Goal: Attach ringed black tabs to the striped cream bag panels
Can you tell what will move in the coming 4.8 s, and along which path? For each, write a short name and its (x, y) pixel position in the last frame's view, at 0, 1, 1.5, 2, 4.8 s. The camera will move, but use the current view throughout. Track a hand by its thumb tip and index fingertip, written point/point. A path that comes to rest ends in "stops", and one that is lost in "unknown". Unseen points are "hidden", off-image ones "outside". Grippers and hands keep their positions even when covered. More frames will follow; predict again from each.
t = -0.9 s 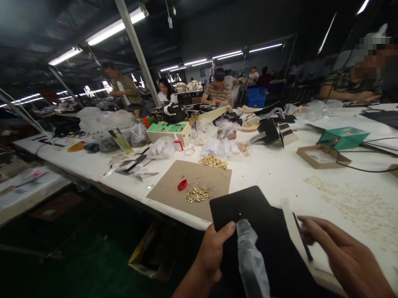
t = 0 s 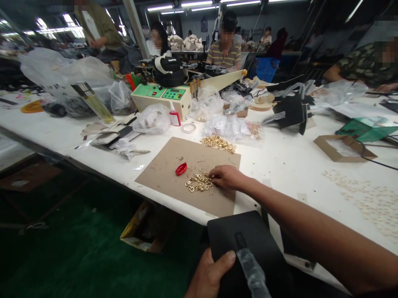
black bag panel with plastic-wrapped handle: (246, 257) (259, 264) (267, 268) (263, 264) (262, 170)
gold metal ring: (208, 176) (292, 213) (292, 217) (293, 216) hidden
crumpled white cloth: (126, 149) (126, 149) (126, 149) (126, 149) (120, 154)
left hand: (233, 252)/(240, 246) (259, 257)/(252, 245) (270, 263)/(259, 248) (264, 257)/(257, 245) (106, 156)/(103, 158)
right hand: (214, 181)/(208, 179) (300, 218)/(297, 217) (300, 222)/(296, 216) (298, 222)/(294, 216) unknown

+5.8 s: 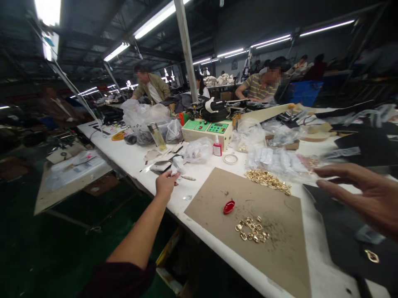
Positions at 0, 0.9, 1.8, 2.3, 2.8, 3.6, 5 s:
crumpled white cloth: (177, 166) (323, 286) (292, 262) (287, 255) (286, 257) (293, 256) (200, 211)
left hand: (180, 171)/(176, 173) (331, 292)/(329, 289) (297, 270)/(292, 265) (288, 264)/(289, 264) (285, 266)/(285, 264) (294, 269)/(293, 255) (208, 221)/(207, 231)
right hand: (317, 183)/(314, 174) (332, 291)/(309, 264) (284, 239)/(282, 238) (279, 234)/(278, 231) (279, 240)/(273, 236) (291, 238)/(286, 236) (195, 199)/(193, 187)

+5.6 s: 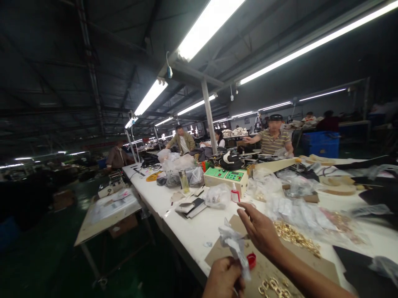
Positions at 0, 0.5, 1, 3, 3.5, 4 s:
crumpled white cloth: (234, 244) (235, 246) (237, 251) (198, 224) stops
left hand: (242, 257)/(243, 275) (245, 252)/(251, 263) (250, 257)/(252, 265) (193, 230)/(190, 242) unknown
right hand: (242, 212)/(239, 206) (239, 228)/(239, 221) (240, 235)/(238, 227) unknown

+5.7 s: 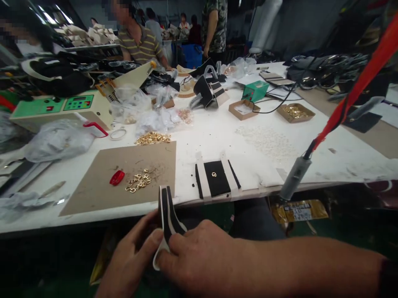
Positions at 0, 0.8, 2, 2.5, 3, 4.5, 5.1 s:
cream bag panel with black stripes: (169, 223) (178, 227) hidden hidden (220, 199) (226, 211) (227, 210)
right hand: (172, 274)/(163, 261) (216, 175)/(213, 174) unknown

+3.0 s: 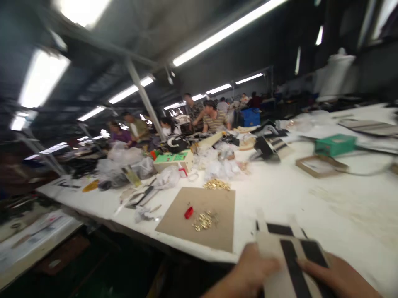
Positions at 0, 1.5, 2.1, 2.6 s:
cream bag panel with black stripes: (294, 267) (306, 295) (309, 297) (308, 291)
left hand: (271, 241)/(269, 240) (276, 230)/(278, 229) (275, 228)/(275, 232) (273, 228)/(264, 209)
right hand: (296, 245)/(288, 245) (288, 232)/(297, 239) stops

